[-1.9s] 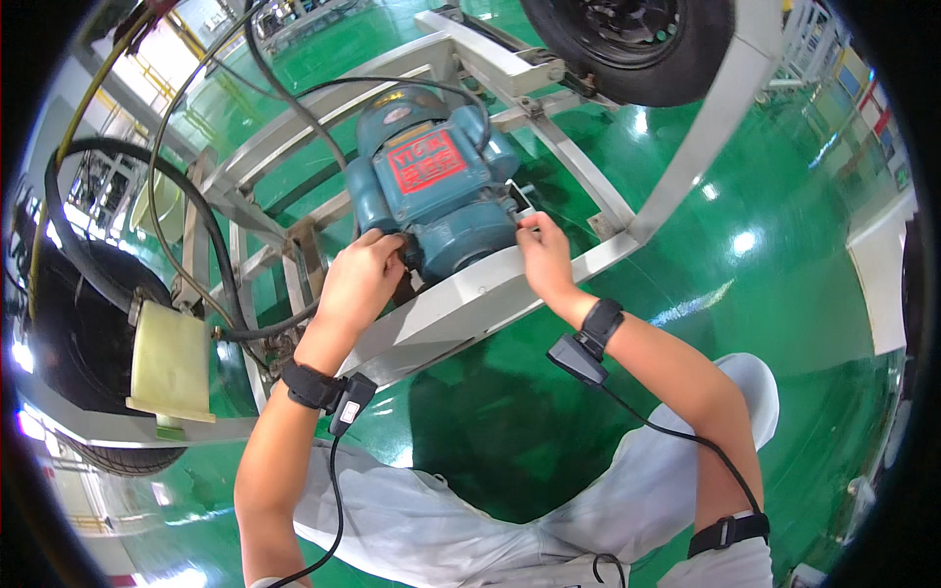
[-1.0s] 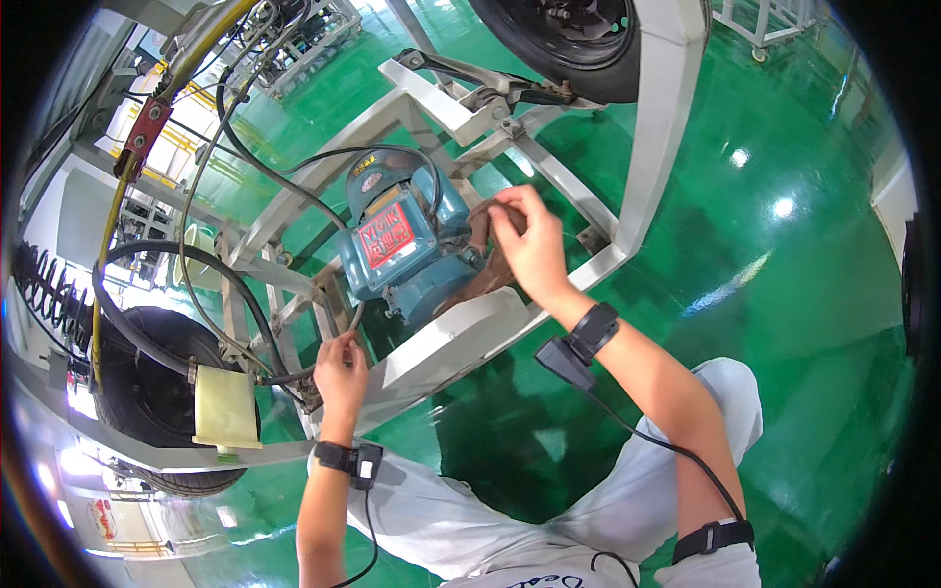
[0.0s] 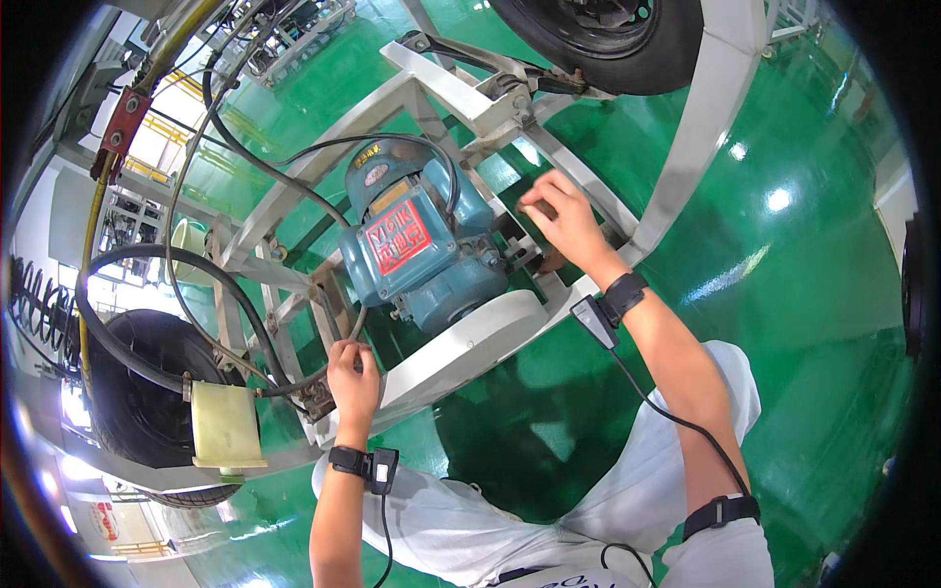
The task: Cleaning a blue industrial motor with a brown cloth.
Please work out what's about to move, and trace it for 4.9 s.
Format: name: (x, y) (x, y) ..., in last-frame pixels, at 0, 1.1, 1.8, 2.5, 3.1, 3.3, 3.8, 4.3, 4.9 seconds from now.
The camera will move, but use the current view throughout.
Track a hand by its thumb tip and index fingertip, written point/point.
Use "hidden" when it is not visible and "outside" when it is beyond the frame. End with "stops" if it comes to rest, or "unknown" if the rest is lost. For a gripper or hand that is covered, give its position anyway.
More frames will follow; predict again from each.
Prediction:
brown cloth: (551, 253) (474, 213) (468, 195) (470, 216) (582, 251) (484, 249) (509, 255) (500, 248) (482, 252)
right hand: (526, 205)/(529, 198) (450, 223)/(463, 214) (462, 228)/(463, 222) (445, 210)/(445, 203) (468, 246)/(468, 239) (489, 236)/(486, 231) (500, 231)/(504, 226) (488, 234)/(488, 228) (465, 241)/(469, 231)

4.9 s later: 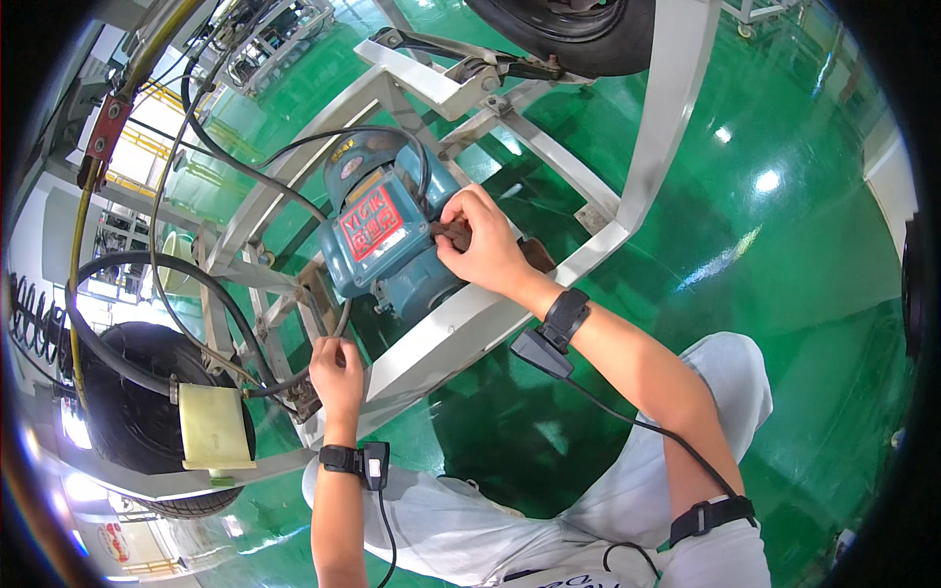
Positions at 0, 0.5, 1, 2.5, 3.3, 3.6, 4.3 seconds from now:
brown cloth: (459, 235) (461, 241) (475, 250) (483, 231) (326, 203) (320, 206) (366, 195)
left hand: (344, 338)/(346, 343) (344, 337)/(347, 343) (350, 338)/(351, 343) (361, 352)/(356, 352) (351, 357)/(346, 354) (352, 359)/(348, 356) (366, 355)/(365, 352)
right hand: (442, 225)/(444, 215) (447, 230)/(444, 225) (455, 235)/(454, 228) (471, 201)/(471, 191) (321, 219)/(321, 208) (324, 230)/(322, 221) (328, 205)/(333, 194)

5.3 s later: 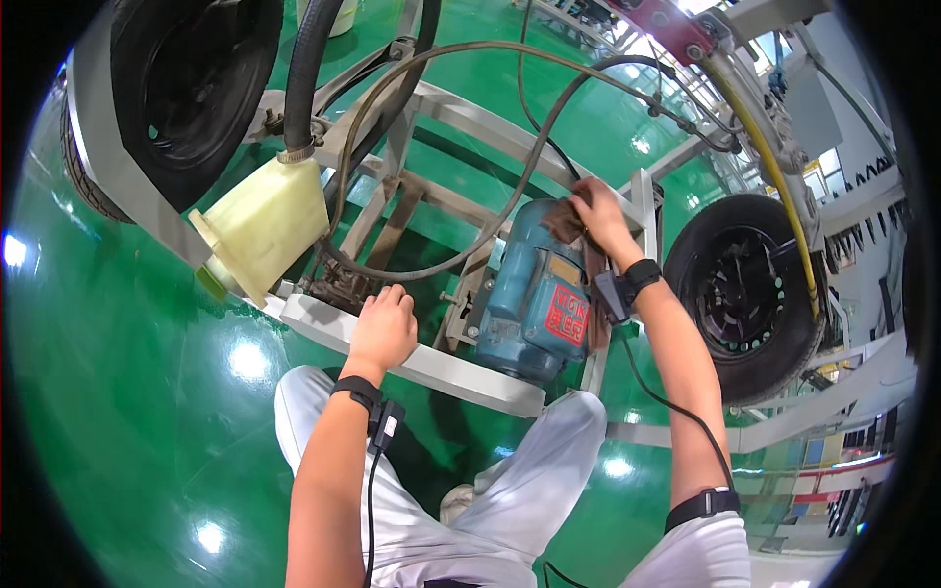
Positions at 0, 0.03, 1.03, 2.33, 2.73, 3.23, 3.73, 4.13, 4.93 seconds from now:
brown cloth: (570, 220) (574, 225) (588, 294) (576, 278) (576, 282) (555, 268) (566, 278) hidden hidden
left hand: (404, 313)/(402, 308) (406, 312)/(404, 308) (400, 322)/(396, 320) stops
right hand: (559, 201)/(563, 192) (574, 193)/(578, 184) (558, 256)/(534, 249) (531, 233)/(515, 235) (521, 213)/(511, 216) (506, 227)/(496, 225) (544, 240)/(528, 225) (505, 214)/(505, 211) (507, 215)/(503, 208)

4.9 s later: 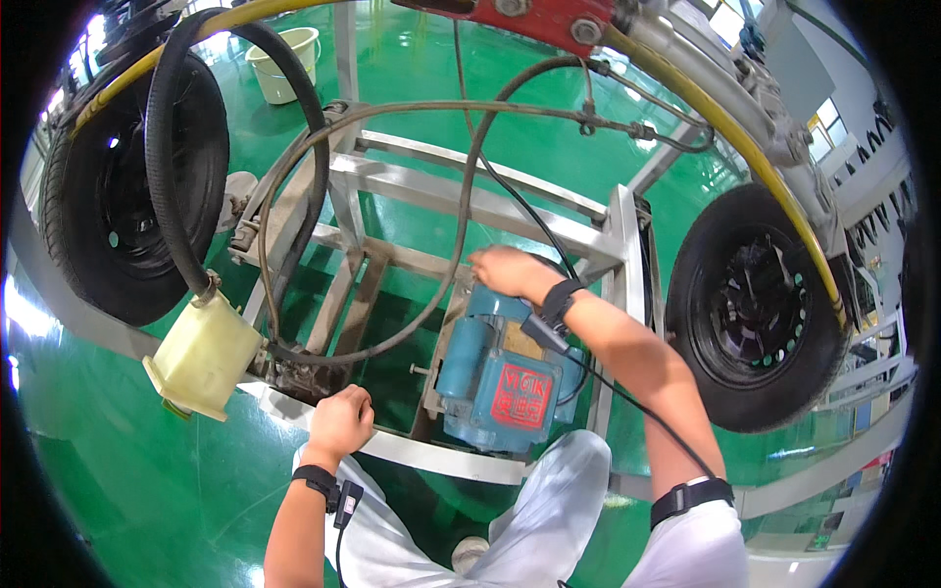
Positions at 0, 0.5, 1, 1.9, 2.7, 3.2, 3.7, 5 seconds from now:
brown cloth: hidden (550, 314) (613, 284) (560, 302) (603, 259) (610, 335) (606, 355) (586, 317)
left hand: (368, 403)/(366, 403) (367, 394)/(366, 392) (366, 394)/(364, 393) (361, 399)/(360, 399) (357, 405)/(356, 406) (367, 391)/(365, 389) (365, 394)/(361, 392) (356, 386)/(354, 385)
right hand: (476, 268)/(474, 260) (541, 317)/(538, 278) (659, 224)/(665, 225) (573, 232)/(564, 219) (623, 209)/(615, 188) (614, 330)/(627, 300) (624, 337)/(626, 308) (606, 289)/(608, 264)

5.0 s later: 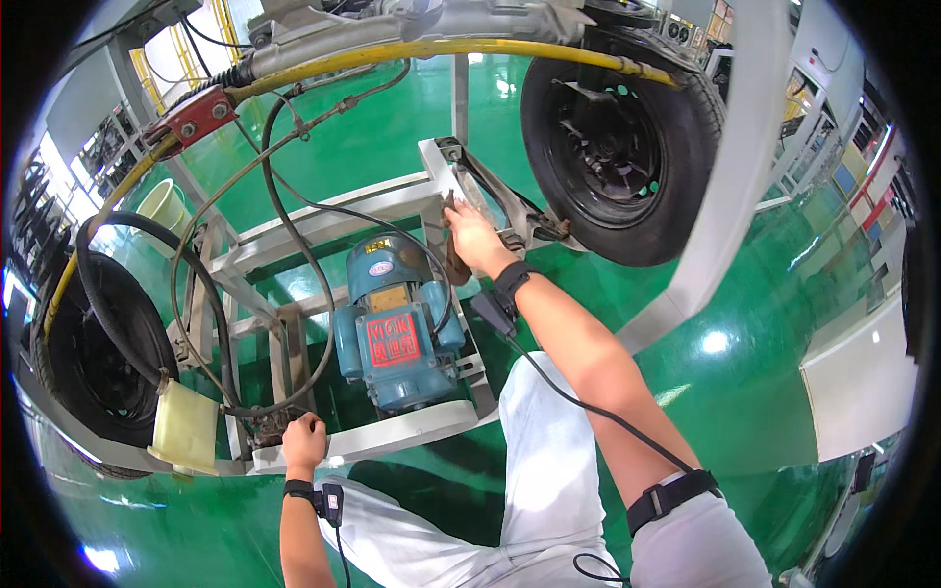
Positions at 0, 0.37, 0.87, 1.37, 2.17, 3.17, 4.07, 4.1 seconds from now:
brown cloth: (456, 259) (446, 288) (394, 235) (372, 290) (340, 390) (337, 503) (404, 459) (406, 455)
left hand: (317, 419)/(318, 421) (309, 414)/(308, 412) (388, 142)/(383, 149) (343, 351)/(343, 350) (309, 401)/(330, 406) (323, 507)/(324, 509) (321, 472)/(321, 464) (313, 462)/(312, 454)
right hand: (453, 226)/(445, 207) (448, 234)/(446, 230) (380, 247)/(381, 243) (380, 255)/(378, 248) (330, 357)/(327, 358) (343, 513)/(323, 494) (388, 463)/(389, 444) (393, 458)/(395, 438)

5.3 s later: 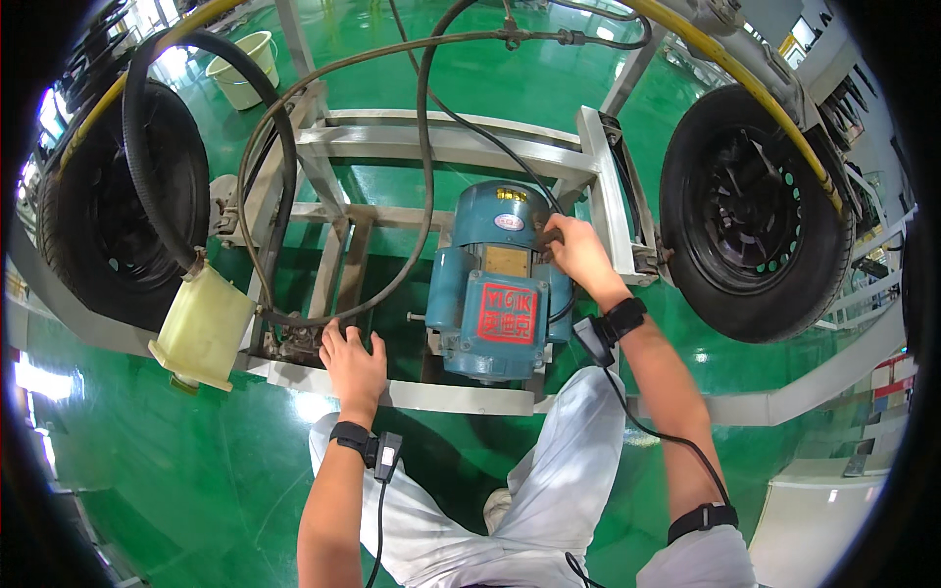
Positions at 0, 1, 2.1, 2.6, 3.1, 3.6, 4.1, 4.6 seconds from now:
brown cloth: (547, 238) (525, 236) (539, 233) (542, 195) (526, 207) (530, 232) (625, 324) (621, 340)
left hand: (373, 332)/(356, 329) (381, 331)/(361, 330) (379, 332)/(360, 335) (381, 331)/(364, 337) (383, 335)/(367, 342) (381, 334)/(367, 342) (380, 324)/(368, 335) (450, 256)/(436, 260)
right hand: (554, 237)/(548, 226) (520, 237)/(521, 224) (529, 236)/(538, 211) (538, 192)/(538, 182) (531, 206)/(525, 201) (536, 227)/(528, 219) (624, 300)/(628, 291) (624, 318)/(627, 312)

